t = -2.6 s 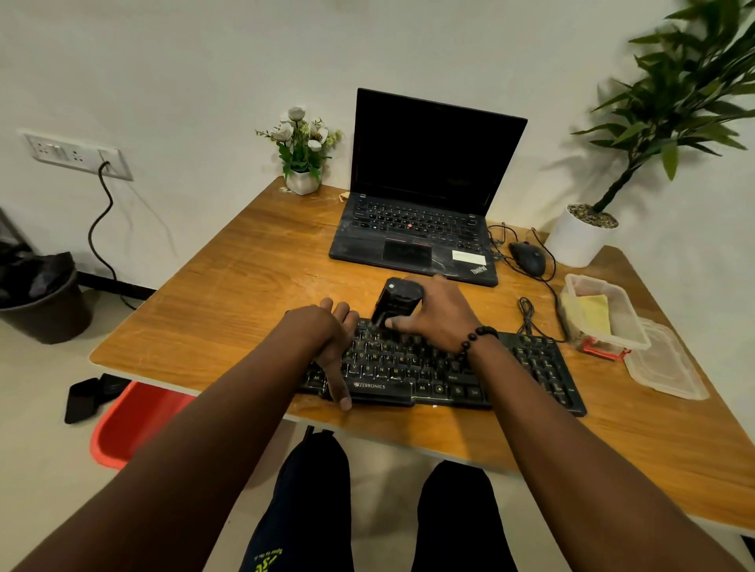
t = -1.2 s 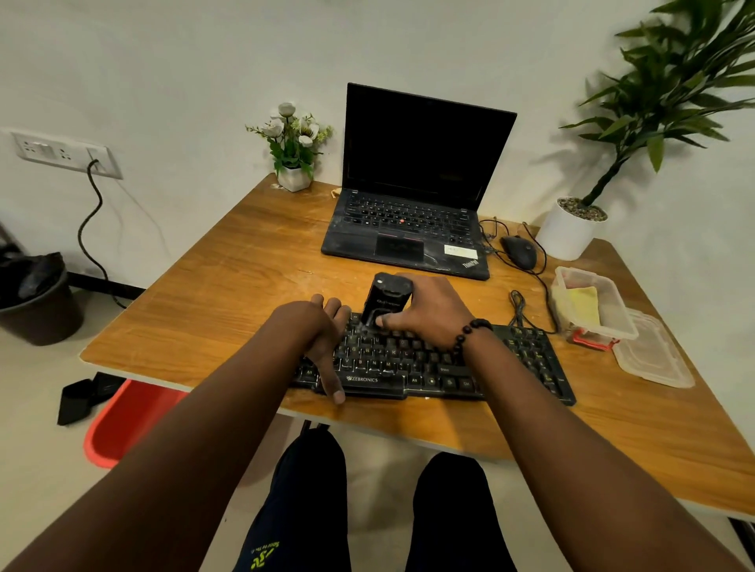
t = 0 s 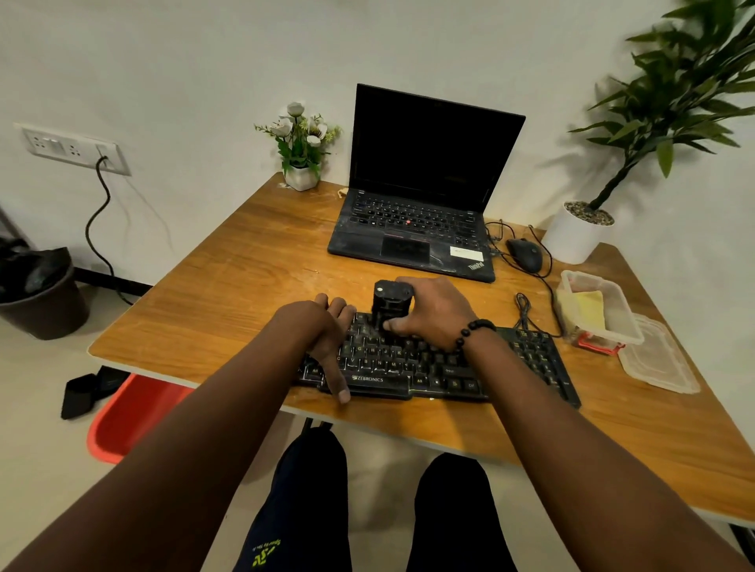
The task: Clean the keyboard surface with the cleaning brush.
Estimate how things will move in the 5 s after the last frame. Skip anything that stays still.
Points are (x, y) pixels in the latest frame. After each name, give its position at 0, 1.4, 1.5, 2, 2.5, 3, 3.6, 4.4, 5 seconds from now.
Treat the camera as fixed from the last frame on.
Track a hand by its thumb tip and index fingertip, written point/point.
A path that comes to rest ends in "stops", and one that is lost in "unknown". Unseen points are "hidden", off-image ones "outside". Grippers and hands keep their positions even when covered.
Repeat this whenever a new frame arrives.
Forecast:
black cleaning brush: (390, 303) (399, 318) (390, 336) (393, 336) (397, 333) (424, 334) (406, 367) (401, 377) (399, 372)
left hand: (342, 397)/(353, 303) (348, 399)/(358, 303) (344, 401)/(355, 304) (344, 400)/(354, 303) (342, 401)/(353, 304) (342, 400)/(353, 302) (344, 401)/(353, 304) (348, 406)/(357, 307) (312, 399)/(338, 300)
right hand: (383, 323)/(390, 302) (384, 340)/(394, 309) (377, 359)/(381, 328) (382, 360)/(385, 329) (390, 353)/(393, 327) (411, 360)/(414, 333) (387, 376)/(405, 352) (378, 387)/(396, 373) (385, 373)/(419, 342)

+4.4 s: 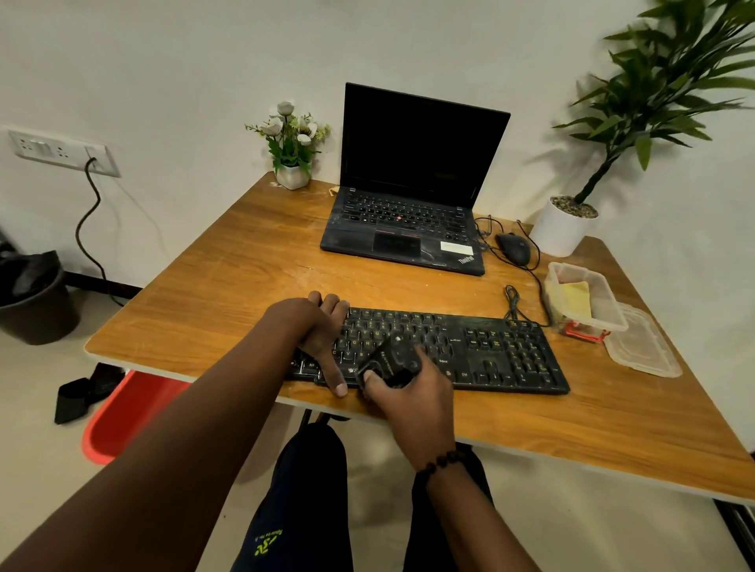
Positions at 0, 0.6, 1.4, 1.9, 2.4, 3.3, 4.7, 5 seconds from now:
black cleaning brush: (390, 362) (388, 358) (352, 324) (347, 327) (349, 320) (369, 308) (351, 305) (355, 304)
left hand: (340, 393)/(347, 298) (304, 387)/(328, 291) (302, 387)/(320, 289) (299, 388)/(317, 289) (303, 389)/(320, 292) stops
right hand: (368, 372)/(385, 358) (375, 359)/(408, 329) (332, 347)/(343, 320) (329, 352)/(335, 320) (337, 338)/(344, 315) (357, 332)/(365, 310) (341, 326)/(348, 304) (346, 323)/(351, 302)

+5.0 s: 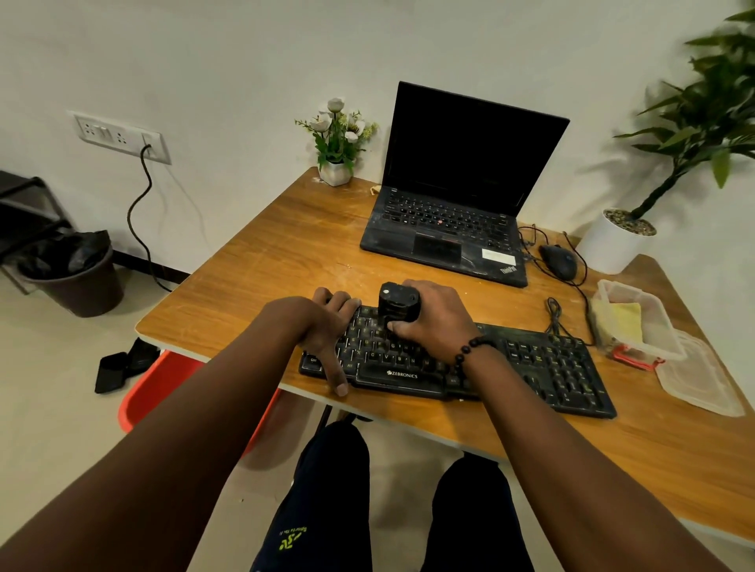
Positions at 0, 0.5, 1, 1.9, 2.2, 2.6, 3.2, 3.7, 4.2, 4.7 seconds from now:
black cleaning brush: (398, 305) (392, 322) (396, 293) (394, 291) (393, 292) (393, 289) (407, 287) (401, 284) (371, 282) (365, 280)
left hand: (340, 390)/(360, 295) (338, 386)/(358, 291) (340, 388)/(360, 294) (341, 385)/(361, 290) (342, 384)/(361, 291) (342, 388)/(361, 292) (339, 381)/(358, 288) (343, 387)/(356, 289) (335, 380)/(329, 282) (339, 377)/(329, 286)
right hand: (387, 325)/(393, 303) (382, 344)/(383, 320) (384, 313)/(394, 294) (392, 312)/(397, 294) (383, 312)/(391, 294) (391, 302)/(398, 284) (394, 307)/(400, 281) (389, 302)/(397, 282) (363, 302)/(369, 280) (364, 294)/(368, 273)

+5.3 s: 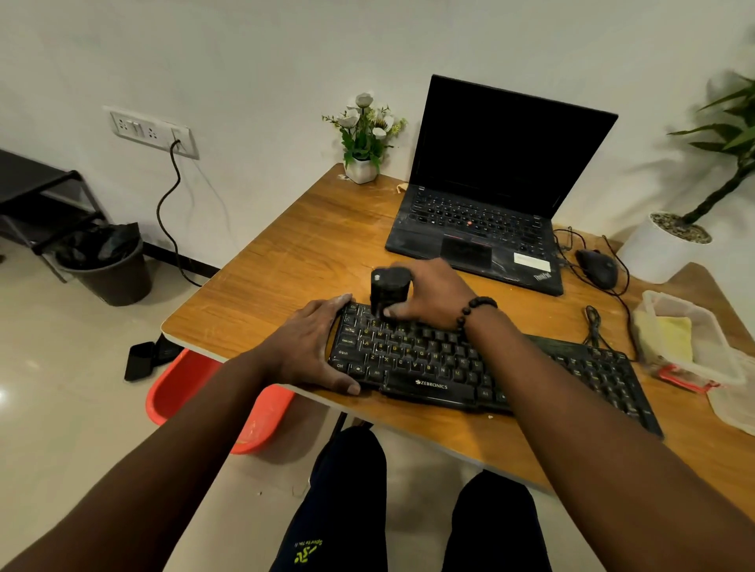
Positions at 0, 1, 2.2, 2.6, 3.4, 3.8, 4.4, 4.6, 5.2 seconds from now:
black cleaning brush: (389, 290) (383, 271) (365, 288) (362, 292) (356, 298) (373, 289) (358, 305) (368, 292) (354, 298)
right hand: (383, 309)/(386, 284) (377, 293)/(380, 267) (365, 305)/(366, 284) (356, 315)/(359, 294) (349, 319)/(350, 294) (365, 314)/(365, 284) (347, 326)/(353, 303) (365, 311)/(373, 288) (342, 322)/(344, 292)

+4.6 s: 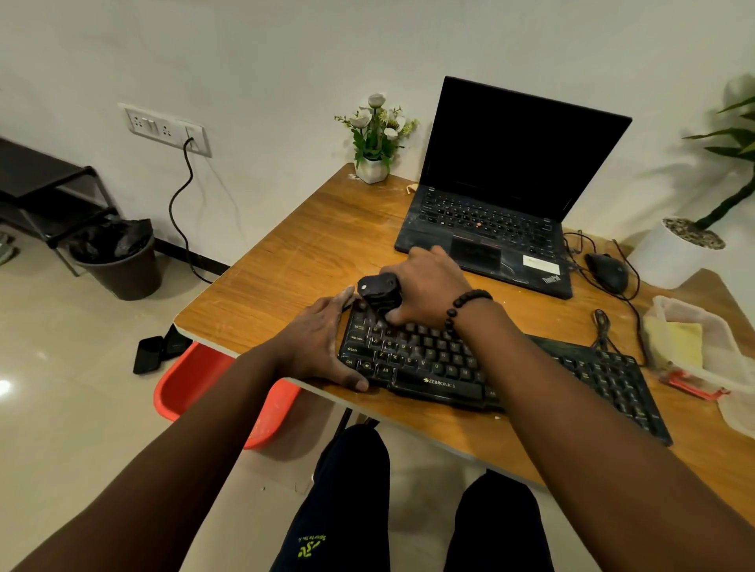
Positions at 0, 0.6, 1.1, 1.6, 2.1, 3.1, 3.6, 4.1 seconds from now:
black cleaning brush: (380, 294) (366, 299) (366, 312) (386, 306) (396, 307) stops
left hand: (370, 385)/(354, 287) (373, 384)/(363, 299) (373, 384)/(359, 297) (370, 386)/(352, 283) stops
right hand: (376, 313)/(385, 290) (354, 322)/(356, 293) (359, 334)/(358, 308) (379, 324)/(383, 293) (384, 328)/(389, 299) (394, 332)/(401, 310) (390, 340)/(396, 308) (387, 332)/(392, 301)

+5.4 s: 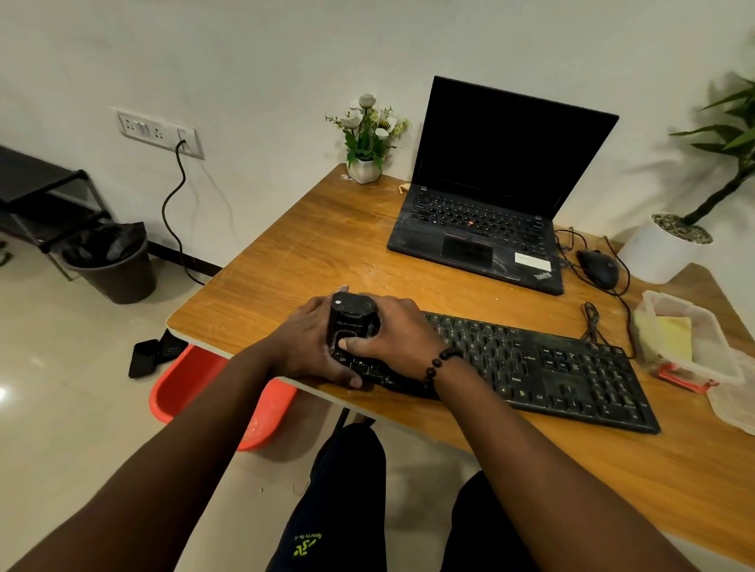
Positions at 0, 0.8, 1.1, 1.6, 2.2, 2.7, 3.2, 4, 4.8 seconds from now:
black cleaning brush: (352, 322) (343, 326) (352, 324) (341, 305) (361, 321) (403, 327) (410, 329) (423, 350) (480, 394)
left hand: (362, 382)/(365, 302) (348, 389)/(369, 309) (348, 390)/(365, 301) (339, 390)/(360, 307) (346, 385)/(353, 292) (344, 386)/(353, 288) (357, 385)/(358, 288) (364, 389)/(361, 290) (394, 392)/(396, 290)
right hand: (341, 341)/(343, 306) (334, 345)/(330, 305) (348, 350)/(352, 318) (328, 332)/(334, 297) (353, 350)/(354, 320) (390, 354)/(397, 327) (393, 353)/(397, 321) (409, 377)/(410, 340) (459, 410)/(476, 368)

